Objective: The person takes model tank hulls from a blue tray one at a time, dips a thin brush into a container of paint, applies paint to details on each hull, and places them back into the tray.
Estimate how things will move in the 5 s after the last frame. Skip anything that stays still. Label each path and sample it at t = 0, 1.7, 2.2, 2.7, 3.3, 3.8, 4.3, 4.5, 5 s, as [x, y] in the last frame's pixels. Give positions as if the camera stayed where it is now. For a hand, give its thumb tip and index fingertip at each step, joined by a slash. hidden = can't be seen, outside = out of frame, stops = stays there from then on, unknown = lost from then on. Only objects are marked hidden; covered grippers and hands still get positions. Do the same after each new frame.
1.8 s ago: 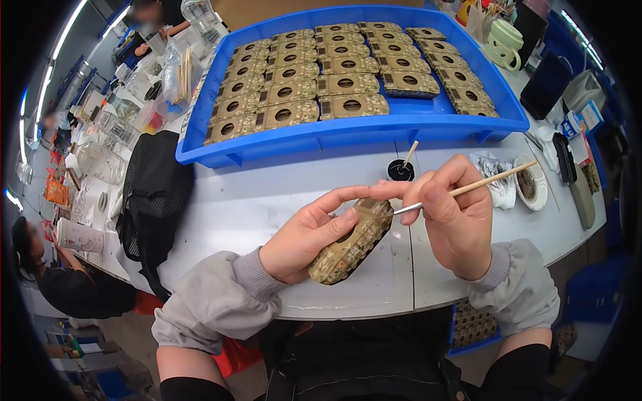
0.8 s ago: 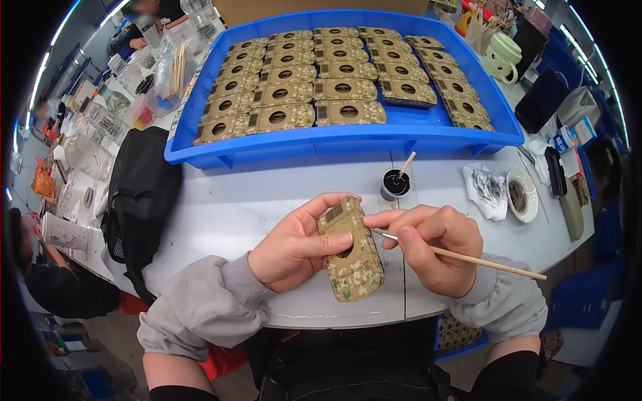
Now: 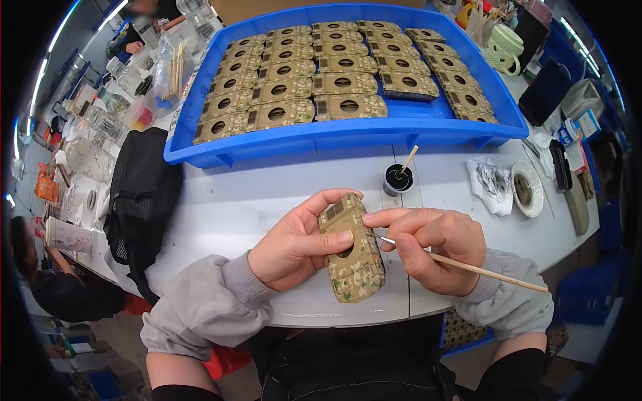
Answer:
thin wooden paintbrush: [463, 266] hidden [462, 266] [471, 218] [473, 181] [472, 180] [475, 208] [475, 223] [444, 256]
camouflage model tank hull: [351, 249] [352, 248] [352, 248] [350, 248] [344, 228] [343, 228] [310, 254] [299, 261] [415, 80]
left hand: [347, 242]/[356, 194] [349, 242]/[355, 194] [348, 242]/[354, 194] [347, 244]/[355, 189] [337, 246]/[316, 162] [332, 242]/[320, 167] [291, 242]/[306, 198] [296, 257]/[309, 210] [414, 71]/[377, 48]

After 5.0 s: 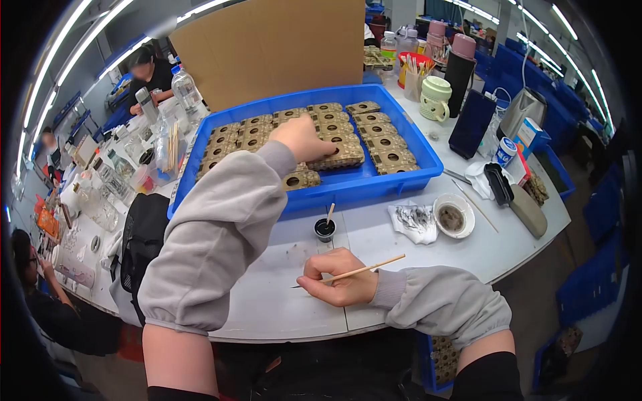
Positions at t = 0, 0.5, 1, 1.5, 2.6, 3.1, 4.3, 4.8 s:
thin wooden paintbrush: [350, 273] [345, 277] [347, 273] [344, 272] [344, 265] [357, 231] [356, 196] [358, 195]
camouflage model tank hull: [335, 154] [357, 177] [351, 177] stops
camouflage model tank hull: [349, 156] [349, 156] [349, 156] [349, 156] [345, 158] [279, 185] [303, 267] [302, 268]
left hand: [327, 150]/[305, 137] [350, 182]/[331, 178] [358, 114]/[365, 106] [357, 115]/[363, 114] [334, 163]/[336, 158] [271, 213]/[253, 181] [288, 292]/[290, 228] [287, 294]/[291, 230]
right hand: [305, 281]/[320, 285] [302, 280]/[322, 283] [305, 272]/[326, 274] [302, 272]/[323, 273] [302, 273]/[319, 277] [311, 234]/[319, 237] [325, 211]/[334, 219] [325, 211]/[334, 219]

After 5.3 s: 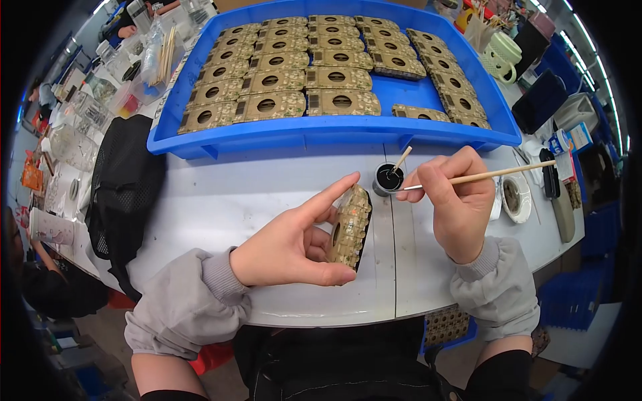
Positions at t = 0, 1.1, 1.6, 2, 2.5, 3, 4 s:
thin wooden paintbrush: [473, 177] [456, 233] [455, 234] [454, 231] [454, 227] [453, 223] [444, 274]
camouflage model tank hull: [350, 229] [350, 250] [350, 250] [349, 251] [349, 251] [352, 250] [347, 230]
left hand: [344, 279]/[352, 179] [344, 292]/[368, 199] [345, 291]/[366, 198] [345, 291]/[369, 199] [344, 291]/[367, 200] [339, 294]/[368, 202] [362, 283]/[335, 190]
right hand: [418, 170]/[431, 187] [385, 239]/[404, 241] [378, 246]/[403, 251] unknown

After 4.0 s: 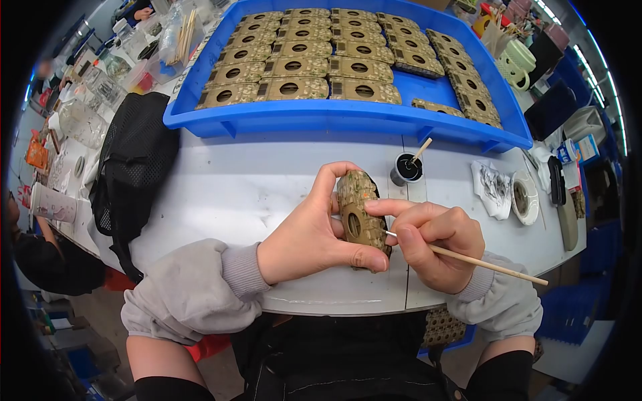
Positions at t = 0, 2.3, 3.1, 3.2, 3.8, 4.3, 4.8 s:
thin wooden paintbrush: [464, 259] [462, 260] [464, 255] [465, 255] [464, 256] [464, 256] [481, 196]

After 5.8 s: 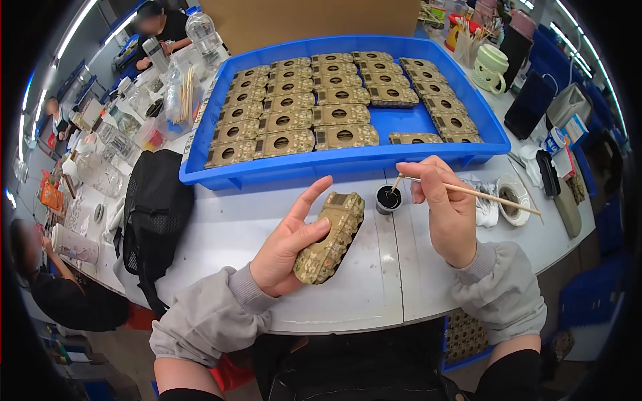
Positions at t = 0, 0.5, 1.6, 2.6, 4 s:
thin wooden paintbrush: [467, 191] [441, 163] hidden [442, 235] [454, 172]
camouflage model tank hull: [329, 239] [338, 250] hidden [341, 270] [342, 264]
left hand: [328, 222]/[335, 189] [335, 224]/[351, 206] unknown
right hand: [415, 178]/[407, 157] [397, 180]/[406, 191] unknown

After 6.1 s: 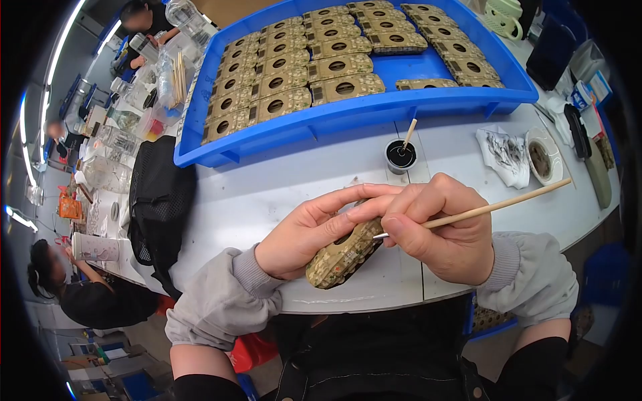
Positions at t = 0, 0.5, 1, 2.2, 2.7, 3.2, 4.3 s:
thin wooden paintbrush: hidden [471, 212] hidden [469, 119] [466, 118] [463, 118] [469, 222]

